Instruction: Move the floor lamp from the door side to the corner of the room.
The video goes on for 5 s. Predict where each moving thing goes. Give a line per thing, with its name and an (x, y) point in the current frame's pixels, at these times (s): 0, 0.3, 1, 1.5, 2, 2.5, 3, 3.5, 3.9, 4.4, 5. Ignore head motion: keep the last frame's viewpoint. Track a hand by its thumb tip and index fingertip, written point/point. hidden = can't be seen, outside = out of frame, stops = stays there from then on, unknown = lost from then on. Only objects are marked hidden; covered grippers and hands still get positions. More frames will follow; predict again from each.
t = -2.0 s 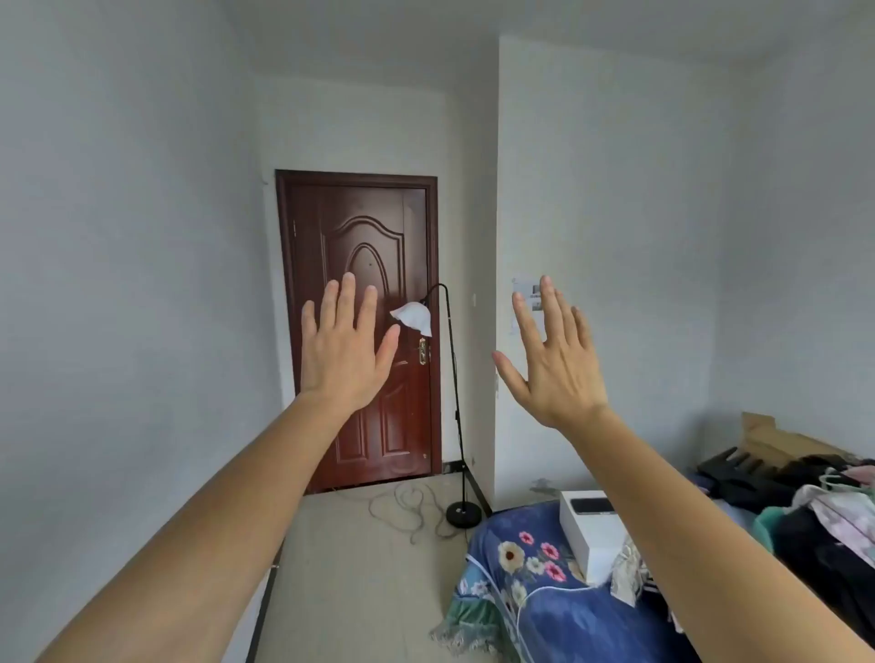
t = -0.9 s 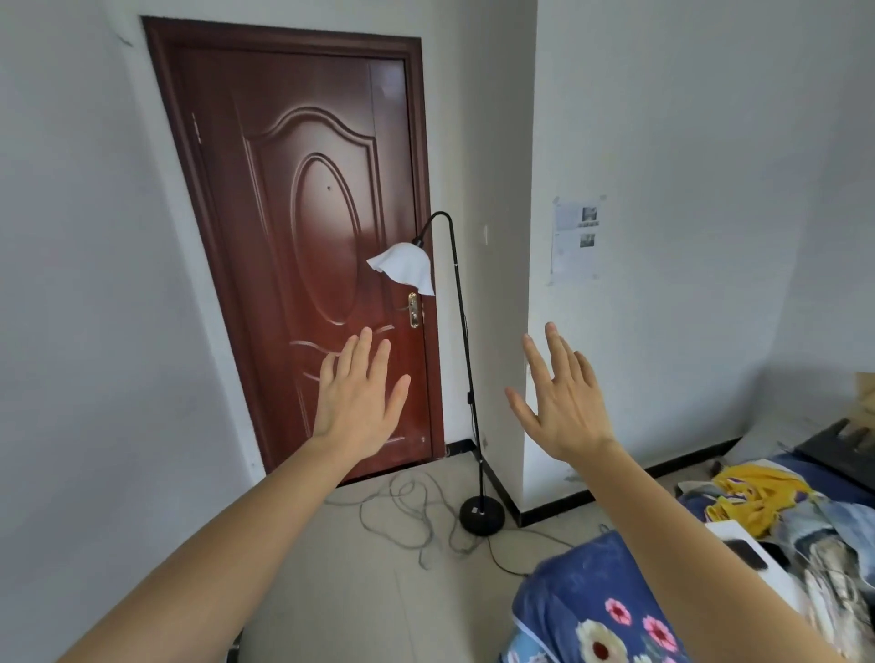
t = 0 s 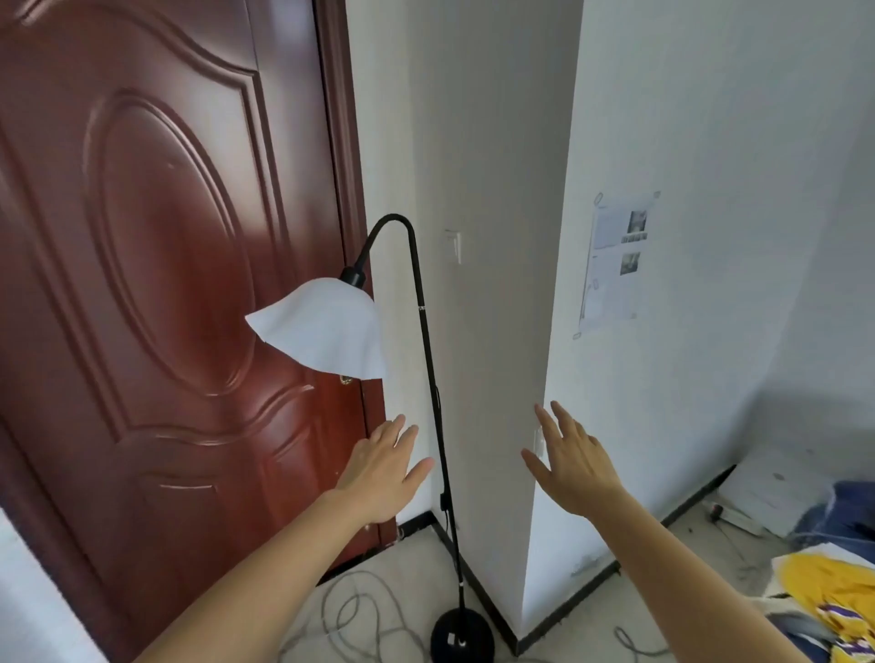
black floor lamp with white shade: (433, 390) (433, 390) (415, 423) (426, 409) (440, 365) (505, 404) outside hidden hidden hidden hidden
black lamp power cord: (444, 502) (444, 502) (444, 502) (449, 484) (468, 500) (500, 605) outside hidden hidden hidden hidden
left hand: (429, 454)/(411, 418) (433, 403)/(414, 387) (440, 363)/(445, 380) (447, 348)/(448, 367) (434, 322)/(431, 342) (466, 358)/(456, 382) outside unknown
right hand: (525, 446)/(543, 402) (501, 424)/(514, 394) (441, 441)/(440, 426) (441, 430)/(442, 432) (449, 426)/(452, 440) (475, 517)/(478, 532) outside unknown

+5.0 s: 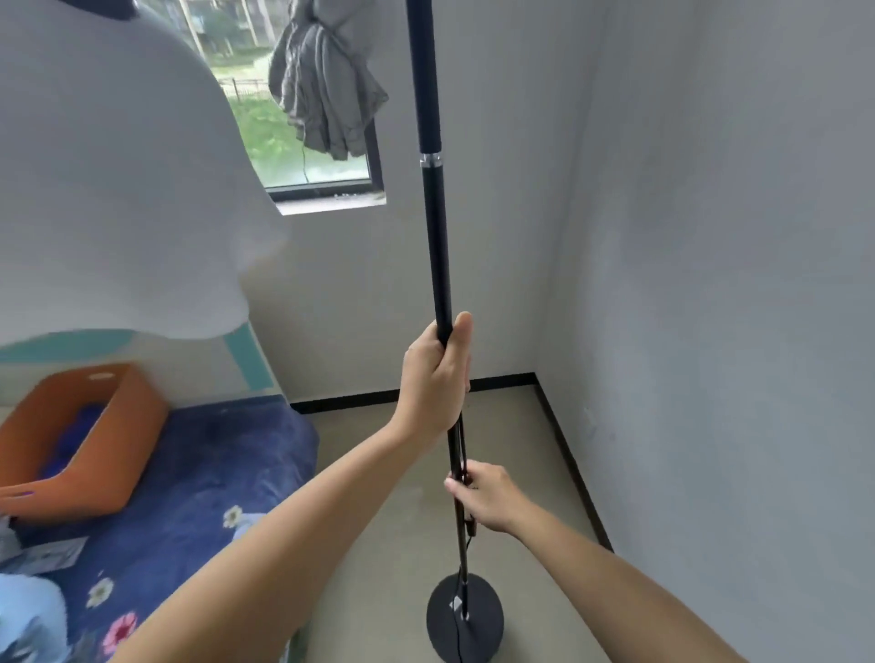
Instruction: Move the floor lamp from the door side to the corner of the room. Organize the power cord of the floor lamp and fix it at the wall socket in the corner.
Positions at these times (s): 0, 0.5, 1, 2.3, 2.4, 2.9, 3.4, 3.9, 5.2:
black floor lamp with white shade: (444, 335) (477, 292) (474, 268) (507, 246) (507, 246) (507, 263) (503, 339) stops
black lamp power cord: (470, 522) (461, 367) (498, 301) (537, 272) (538, 271) (541, 279) (538, 291) (541, 282) (569, 339)
left hand: (466, 315)/(452, 355) (474, 231)/(462, 258) (507, 194)/(503, 208) (515, 192)/(516, 206) (514, 192)/(515, 205) (509, 216)/(497, 230) (535, 247)/(527, 256) (533, 238)/(539, 245) (567, 298)/(570, 304)
right hand: (449, 484)/(456, 493) (456, 328)/(458, 334) (489, 271)/(486, 272) (534, 260)/(534, 273) (536, 261)/(535, 275) (539, 270)/(531, 280) (536, 289)/(528, 298) (536, 294)/(531, 307) (566, 391)/(560, 401)

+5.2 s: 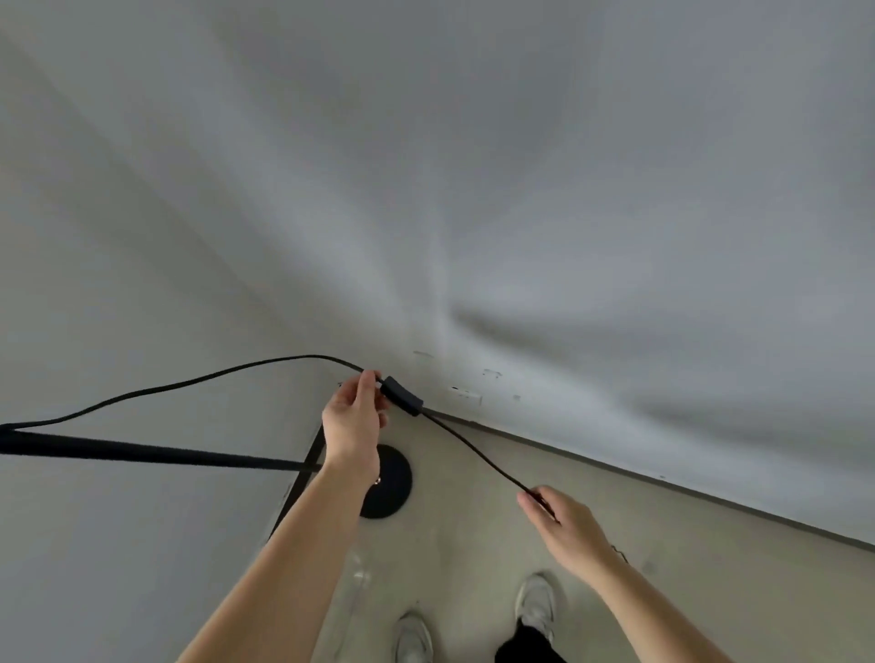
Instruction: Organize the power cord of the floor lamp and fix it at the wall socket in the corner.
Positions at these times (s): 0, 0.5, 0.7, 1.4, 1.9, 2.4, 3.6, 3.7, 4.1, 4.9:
black lamp power cord: (431, 417) (412, 426) (421, 429) (417, 390) (406, 378) (393, 372) (381, 370) (380, 371) (399, 379) (426, 360)
left hand: (369, 376)/(382, 378) (438, 437)/(441, 436) (440, 438)/(438, 442) (443, 403)/(444, 402) (414, 374)/(417, 378) (420, 378)/(420, 379) (406, 364)/(409, 364) (405, 362)/(406, 362) (421, 364)/(422, 364) (418, 356)/(424, 363)
right hand: (519, 495)/(527, 515) (461, 469)/(461, 484) (461, 466)/(461, 478) (472, 418)/(467, 427) (462, 417)/(455, 417) (446, 399)/(439, 396) (458, 387)/(451, 391) (460, 383)/(454, 384) (454, 374)/(451, 373) (454, 380)/(455, 386)

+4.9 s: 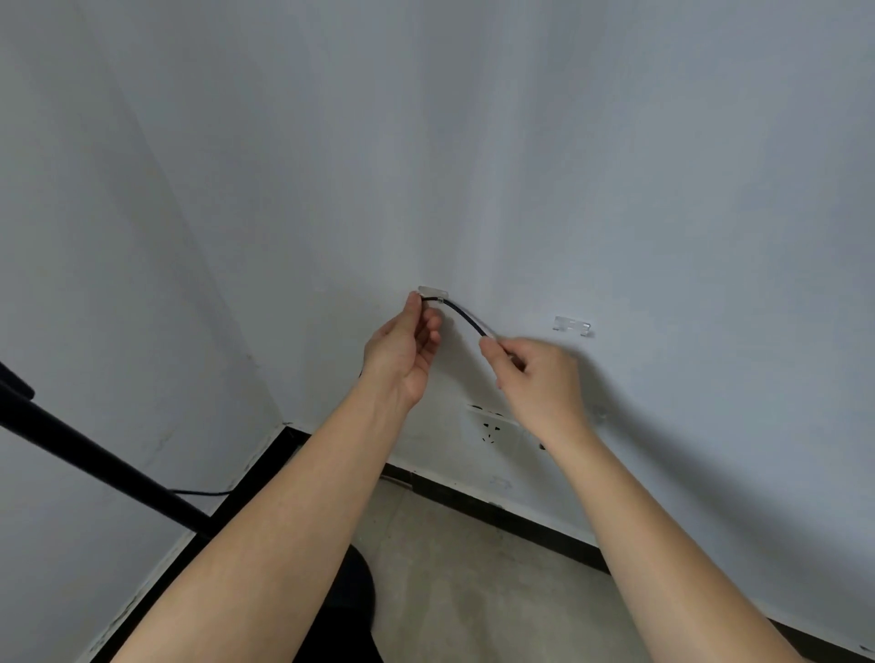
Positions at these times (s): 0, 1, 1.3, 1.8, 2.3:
left hand: (419, 295)/(429, 308) (536, 333)/(538, 335) (551, 328)/(551, 330) (533, 318)/(554, 333) (593, 396)/(591, 395)
right hand: (486, 338)/(485, 361) (596, 325)/(587, 333) (616, 344)/(609, 355) (608, 433)/(606, 435) (588, 444)/(596, 445)

